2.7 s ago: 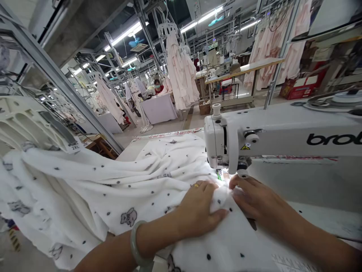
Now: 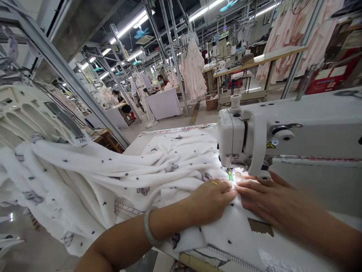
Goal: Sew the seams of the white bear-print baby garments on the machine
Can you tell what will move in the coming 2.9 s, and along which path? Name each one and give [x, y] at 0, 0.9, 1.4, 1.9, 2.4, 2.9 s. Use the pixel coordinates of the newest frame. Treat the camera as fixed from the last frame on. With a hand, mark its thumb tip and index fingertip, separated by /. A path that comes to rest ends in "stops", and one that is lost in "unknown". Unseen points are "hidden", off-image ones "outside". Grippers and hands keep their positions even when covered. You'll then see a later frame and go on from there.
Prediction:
left hand: [225, 199]/[232, 200] [226, 193]/[231, 193] [221, 189]/[229, 188] [228, 209]/[227, 213] [225, 208]/[231, 204] [225, 200]/[231, 199]
right hand: [245, 200]/[235, 197] [245, 204]/[242, 207] [248, 210]/[238, 206] [248, 242]/[245, 250] [249, 247]/[240, 245] [247, 236]/[230, 221]

